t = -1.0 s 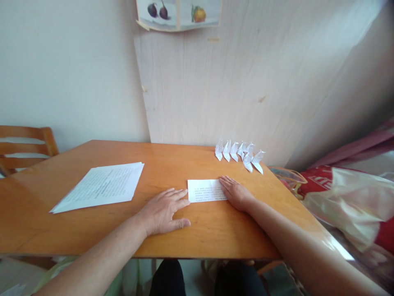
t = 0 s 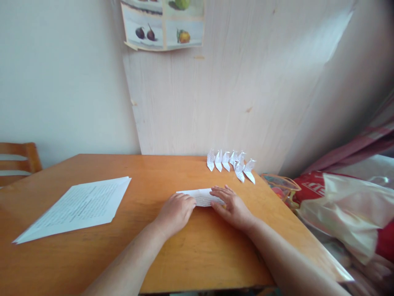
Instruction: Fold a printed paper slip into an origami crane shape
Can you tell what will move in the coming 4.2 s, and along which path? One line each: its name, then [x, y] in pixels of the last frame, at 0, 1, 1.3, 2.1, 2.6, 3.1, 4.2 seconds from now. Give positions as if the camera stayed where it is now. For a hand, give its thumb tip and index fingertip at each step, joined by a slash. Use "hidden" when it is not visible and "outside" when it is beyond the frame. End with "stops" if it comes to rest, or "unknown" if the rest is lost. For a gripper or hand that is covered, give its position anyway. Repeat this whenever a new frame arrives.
printed white paper slip: [200, 197] [209, 191] [210, 192] [207, 187] [208, 192] [205, 187] [206, 192]
left hand: [194, 206]/[194, 210] [207, 193]/[210, 195] [206, 192]/[208, 195] [195, 187]/[198, 189] [202, 193]/[205, 193] [191, 188]/[193, 191] [183, 188]/[184, 188]
right hand: [213, 205]/[209, 195] [213, 195]/[210, 194] [215, 193]/[213, 193] [233, 181]/[229, 178] [214, 194]/[211, 193] [221, 189]/[217, 190] [225, 188]/[221, 188]

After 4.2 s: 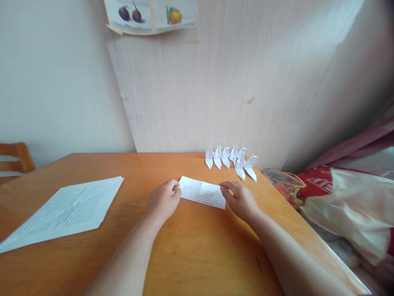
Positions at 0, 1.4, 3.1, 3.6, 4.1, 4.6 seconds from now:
printed white paper slip: [203, 192] [196, 195] [201, 197] [201, 201] stops
left hand: [178, 189]/[179, 189] [177, 192]/[173, 190] [191, 207]/[197, 208] [190, 210]/[193, 211] [191, 212]/[193, 210] [189, 208]/[193, 212]
right hand: [223, 188]/[219, 188] [215, 204]/[213, 193] [217, 211]/[208, 207] [219, 217]/[212, 216] [213, 202]/[213, 193] [213, 202]/[212, 196]

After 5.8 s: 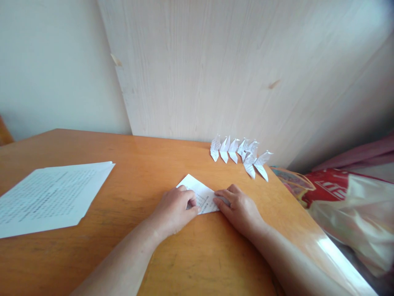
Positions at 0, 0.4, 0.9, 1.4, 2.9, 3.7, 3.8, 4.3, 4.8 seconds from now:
left hand: [197, 208]/[194, 209] [192, 202]/[194, 210] [198, 209]/[194, 208] [199, 209]/[201, 201] [198, 204]/[206, 204] [197, 208]/[209, 204] stops
right hand: [218, 200]/[215, 196] [218, 201]/[215, 197] [218, 200]/[215, 196] [218, 200]/[215, 196] [218, 200]/[215, 196] [218, 199]/[216, 196] [217, 199]/[216, 195] [221, 194]/[218, 192] [211, 226]/[207, 204]

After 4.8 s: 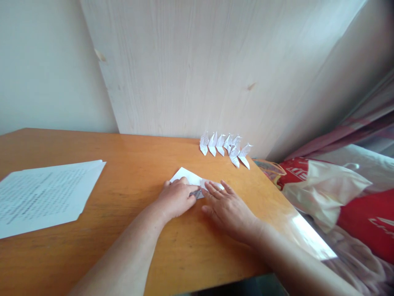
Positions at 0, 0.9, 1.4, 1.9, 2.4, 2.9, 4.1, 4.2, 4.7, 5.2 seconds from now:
right hand: [205, 208]/[200, 191] [227, 208]/[224, 192] [208, 190]/[204, 191] [201, 198]/[201, 196] [198, 201]/[202, 199] [197, 201]/[201, 200] [203, 200]/[204, 198] [204, 200]/[206, 199] [216, 196]/[220, 196] [226, 194]/[229, 194]

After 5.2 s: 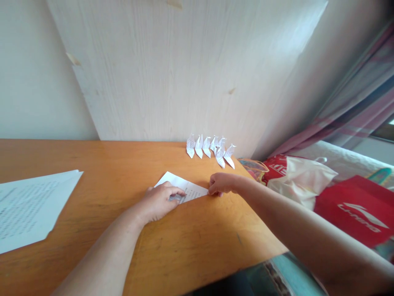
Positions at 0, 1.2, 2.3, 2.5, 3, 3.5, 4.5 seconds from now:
left hand: [176, 201]/[185, 195] [176, 202]/[185, 195] [174, 203]/[185, 196] [177, 204]/[186, 196] [177, 203]/[186, 196] [182, 207]/[185, 195] [176, 183]/[171, 175]
right hand: [213, 195]/[215, 195] [217, 188]/[215, 189] [218, 197]/[213, 195] [215, 189]/[212, 193] [204, 190]/[208, 190] [205, 188]/[205, 181] [203, 180]/[201, 172]

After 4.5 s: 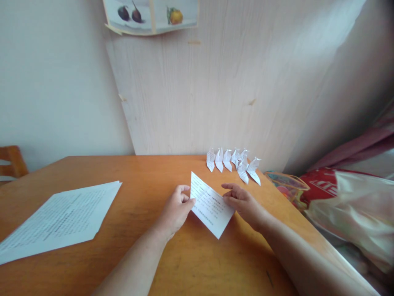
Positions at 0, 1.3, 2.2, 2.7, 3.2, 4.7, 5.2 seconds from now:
printed white paper slip: [209, 206] [205, 213] [203, 205] stops
left hand: [196, 198]/[191, 190] [191, 218]/[194, 214] [187, 217]/[193, 217] [197, 214]/[193, 218] [193, 215]/[194, 218] [191, 210]/[194, 217] [192, 214]/[193, 216]
right hand: [223, 196]/[221, 188] [221, 232]/[204, 219] [217, 205]/[222, 209] stops

